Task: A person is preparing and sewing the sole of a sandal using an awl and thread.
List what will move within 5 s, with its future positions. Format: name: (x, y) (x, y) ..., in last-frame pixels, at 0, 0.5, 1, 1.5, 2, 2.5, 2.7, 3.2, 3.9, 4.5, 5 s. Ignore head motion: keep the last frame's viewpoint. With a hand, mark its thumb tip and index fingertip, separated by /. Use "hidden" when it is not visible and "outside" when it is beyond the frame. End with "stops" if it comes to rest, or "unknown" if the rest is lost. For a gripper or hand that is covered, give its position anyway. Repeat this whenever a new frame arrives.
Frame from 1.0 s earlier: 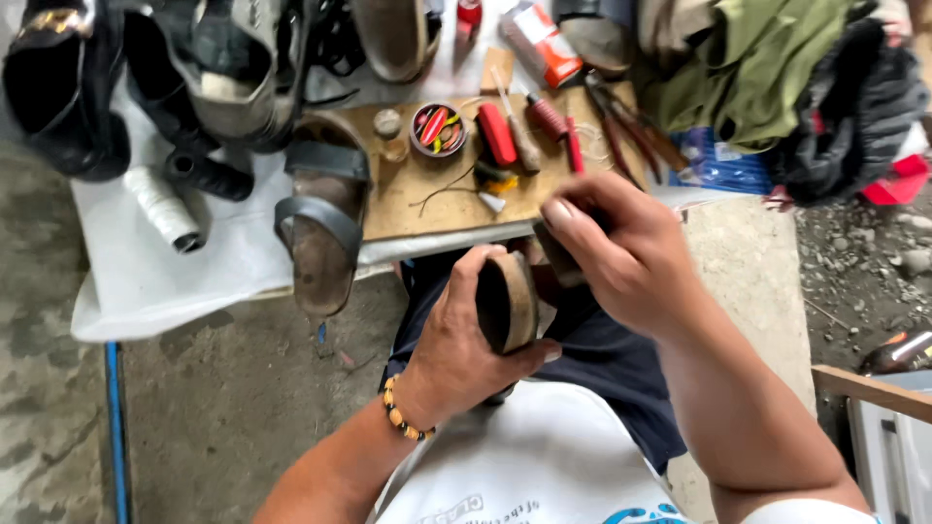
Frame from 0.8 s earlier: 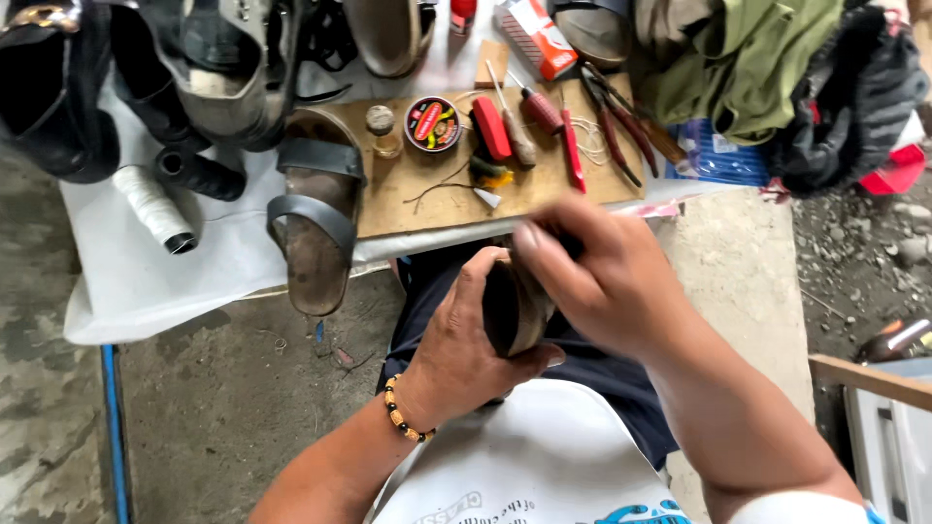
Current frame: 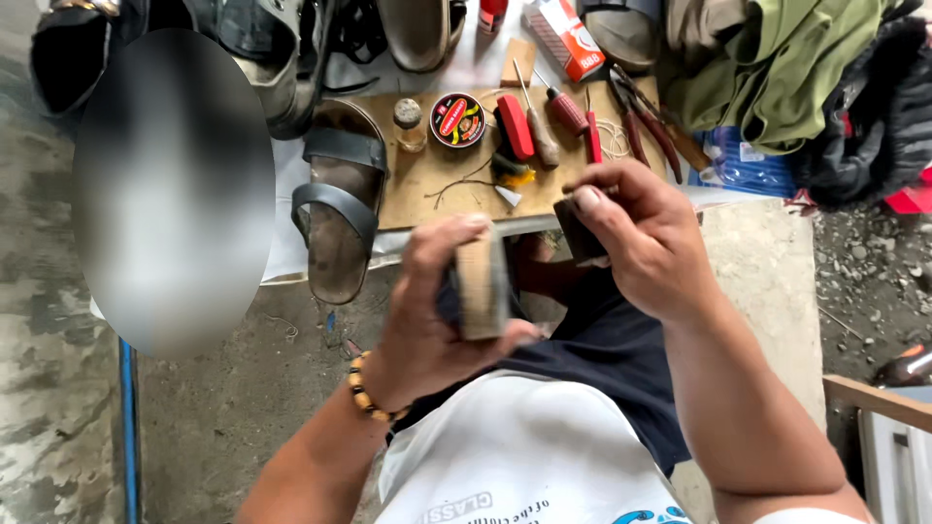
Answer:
single-strap buckled sandal: (478, 287) (466, 273) (473, 281) (463, 286) (444, 294) (447, 292) (448, 292) (440, 296) (514, 284) (521, 255) (506, 240)
dark sandpaper piece: (580, 231) (561, 330) (524, 244) (508, 260) (482, 260) (468, 251) (493, 300) (493, 231) hidden hidden hidden
left hand: (531, 338)/(474, 232) (499, 293)/(473, 247) (500, 302)/(487, 266) (496, 324)/(459, 265) (480, 329)/(436, 276) (477, 345)/(455, 297) (482, 336)/(451, 295) (475, 339)/(449, 299) (529, 368)/(576, 358) (503, 311)/(467, 240) (489, 286)/(449, 228)
right hand: (585, 194)/(577, 195) (573, 308)/(557, 287) (521, 204)/(522, 206) (498, 223)/(492, 224) (473, 239)/(475, 237) (452, 226)/(450, 226) (461, 279)/(459, 276) (479, 208)/(478, 198) (520, 257)/(506, 248) (529, 229)/(525, 213) (510, 280)/(509, 261)

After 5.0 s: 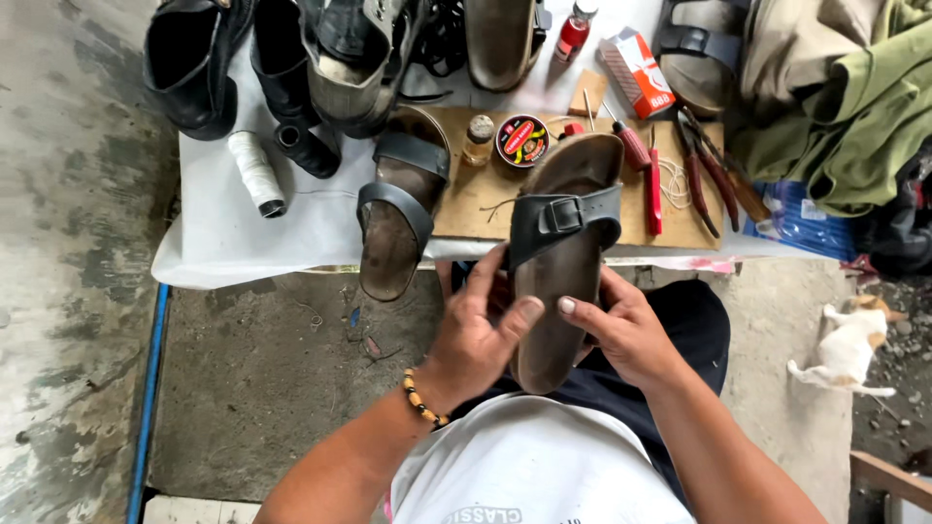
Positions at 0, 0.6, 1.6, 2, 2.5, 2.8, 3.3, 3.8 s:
single-strap buckled sandal: (561, 262) (547, 264) (555, 231) (598, 231) (511, 191) (501, 187) (491, 191) (509, 187)
two-strap black sandal: (402, 204) (408, 206) (497, 200) (579, 110) (666, 210) (587, 219) (564, 236) (588, 231)
left hand: (542, 304)/(509, 243) (366, 210)/(365, 173) (478, 270)/(463, 199) (579, 295)/(556, 206) (481, 219)/(472, 212) (501, 233)/(497, 201) (535, 302)/(506, 209) (555, 325)/(516, 207)
right hand: (557, 302)/(558, 282) (553, 298)/(552, 276) (566, 245)/(555, 227) (598, 258)/(607, 249) (676, 247)/(711, 216) (602, 283)/(637, 233) (564, 322)/(589, 261) (564, 308)/(565, 277)

